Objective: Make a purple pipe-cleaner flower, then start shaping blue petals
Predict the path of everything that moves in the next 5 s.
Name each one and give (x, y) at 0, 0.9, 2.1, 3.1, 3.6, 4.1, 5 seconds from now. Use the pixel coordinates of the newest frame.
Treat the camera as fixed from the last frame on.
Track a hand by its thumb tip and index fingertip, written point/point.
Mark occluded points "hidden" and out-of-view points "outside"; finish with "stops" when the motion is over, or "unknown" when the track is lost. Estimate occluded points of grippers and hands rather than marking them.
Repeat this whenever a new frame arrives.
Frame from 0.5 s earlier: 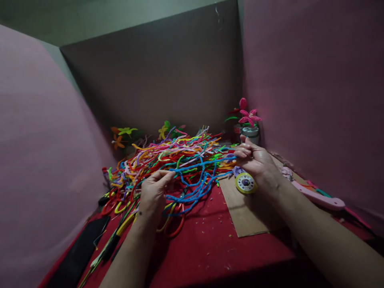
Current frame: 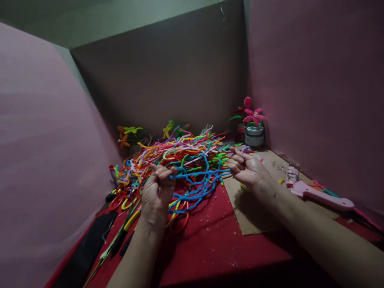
bunch of blue pipe cleaners: (203, 173) (199, 184) (209, 189) (213, 184) (212, 191) (211, 190) (221, 170)
twisted blue pipe cleaner cluster: (198, 190) (198, 190) (194, 194) (206, 193) (194, 201) (197, 204) (193, 195)
right hand: (234, 150)/(235, 148) (247, 152)/(250, 152) (215, 173)/(213, 170) (230, 152)/(232, 153) (236, 157)/(244, 155) (237, 158)/(244, 157) (249, 152)/(258, 146)

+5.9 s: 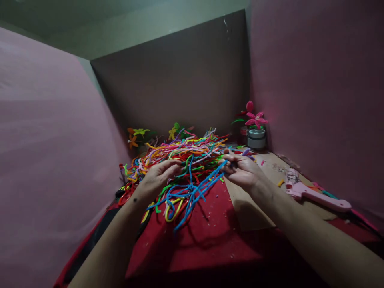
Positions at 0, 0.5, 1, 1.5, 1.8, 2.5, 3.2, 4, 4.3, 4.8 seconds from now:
bunch of blue pipe cleaners: (205, 184) (217, 184) (219, 188) (214, 183) (216, 188) (215, 177) (218, 178) (237, 169) (226, 168) (215, 183)
twisted blue pipe cleaner cluster: (187, 190) (187, 190) (187, 190) (187, 190) (187, 190) (187, 190) (187, 190) (191, 191) (193, 190) (195, 194)
left hand: (180, 170)/(186, 168) (219, 187)/(220, 197) (218, 192)/(222, 202) (213, 188)/(217, 197) (215, 192)/(219, 201) (206, 186)/(204, 196) (195, 192)/(197, 197) (187, 193)/(186, 185) (193, 198)/(200, 189) (210, 174)/(215, 176)
right hand: (225, 155)/(232, 152) (226, 154)/(226, 154) (233, 148)/(226, 149) (222, 157)/(219, 154) (225, 155)/(221, 155) (239, 139)/(246, 146) (259, 134)/(260, 141) (271, 137)/(277, 138) (255, 137)/(259, 139) (237, 143)/(239, 146)

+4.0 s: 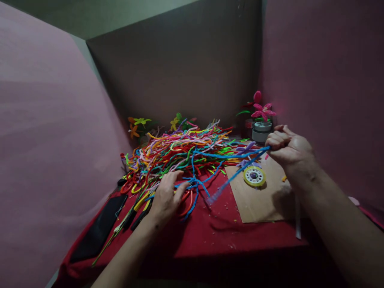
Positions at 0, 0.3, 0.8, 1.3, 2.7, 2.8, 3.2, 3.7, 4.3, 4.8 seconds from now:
bunch of blue pipe cleaners: (240, 162) (229, 161) (217, 175) (211, 166) (208, 166) (209, 165) (210, 168) (209, 169) stops
left hand: (189, 184)/(188, 176) (194, 189)/(202, 180) (214, 165)/(218, 167) (217, 164)/(219, 169) (212, 165)/(208, 168) (211, 164)/(208, 168) (212, 171)/(208, 169) (211, 170)/(208, 169) (207, 167)/(204, 165) (209, 169)/(206, 166)
right hand: (280, 129)/(287, 130) (262, 129)/(267, 131) (242, 135)/(245, 138) (220, 147)/(217, 152) (210, 166)/(213, 169) (212, 164)/(215, 167) (212, 170)/(210, 169) (209, 172)/(214, 174) (209, 170)/(207, 169) (208, 169)/(211, 173)

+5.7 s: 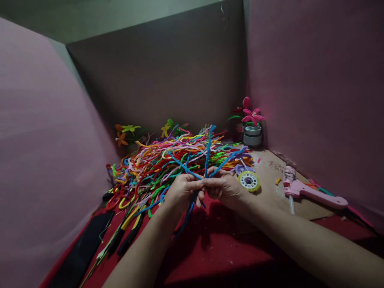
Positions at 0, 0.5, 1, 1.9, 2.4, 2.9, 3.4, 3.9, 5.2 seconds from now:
bunch of blue pipe cleaners: (204, 179) (205, 184) (207, 180) (197, 172) (193, 172) (193, 176) stops
left hand: (208, 183)/(208, 186) (213, 192)/(214, 196) (217, 185)/(219, 192) (199, 172)/(199, 175) (196, 172)/(198, 175) (190, 170)/(186, 173) (191, 171)/(187, 173) (193, 172)/(189, 173) (195, 172)/(193, 175)
right hand: (204, 182)/(208, 175) (205, 186)/(212, 183) (208, 176)/(213, 182) (209, 174)/(209, 173) (197, 187)/(192, 160) (198, 186)/(194, 184) (197, 181)/(191, 185) (202, 181)/(199, 190) (193, 181)/(196, 191)

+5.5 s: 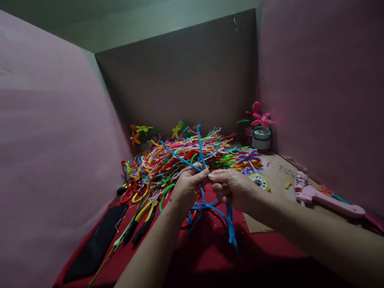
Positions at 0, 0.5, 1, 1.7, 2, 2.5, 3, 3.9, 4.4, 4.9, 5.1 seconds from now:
bunch of blue pipe cleaners: (208, 174) (208, 175) (207, 184) (202, 182) (201, 183) (207, 178) (208, 170) (216, 173) (217, 177) (215, 187) (212, 192)
left hand: (210, 170)/(207, 172) (204, 165)/(202, 168) (195, 156)/(196, 165) (183, 148)/(186, 155) (181, 149)/(182, 155) (194, 153)/(197, 156) (199, 159)/(197, 161) (218, 178)/(221, 180) (217, 182)/(221, 180) (215, 188)/(214, 193) (215, 191)/(211, 197)
right hand: (209, 177)/(214, 178) (214, 181)/(212, 185) (209, 191)/(211, 195) (215, 196)/(210, 204) (226, 209)/(223, 221) (208, 181)/(209, 187) (214, 176)/(210, 180) (218, 175)/(219, 186) (219, 180)/(222, 188) (220, 193)/(222, 202) (219, 198)/(219, 205)

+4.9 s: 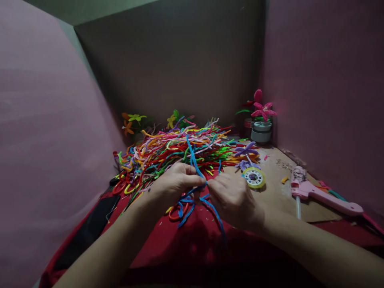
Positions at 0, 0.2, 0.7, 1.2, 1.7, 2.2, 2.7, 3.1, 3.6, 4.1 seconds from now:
bunch of blue pipe cleaners: (206, 182) (202, 188) (208, 180) (210, 182) (211, 168) (211, 166) (211, 164) (213, 165) (213, 167) (212, 169)
left hand: (205, 184)/(204, 189) (205, 187)/(200, 194) (204, 185)/(209, 187) (213, 185)/(202, 195) (215, 170)/(205, 179) (210, 166)/(210, 171) (212, 164)/(211, 166) (211, 165)/(212, 168) (210, 168)/(211, 173) (211, 171)/(207, 177)
right hand: (211, 189)/(213, 198) (209, 195)/(210, 202) (211, 183)/(216, 197) (219, 197)/(217, 204) (217, 175)/(214, 182) (215, 171)/(211, 181) (212, 167)/(213, 181) (213, 165)/(215, 174) (212, 168)/(215, 177) (218, 170)/(210, 161)

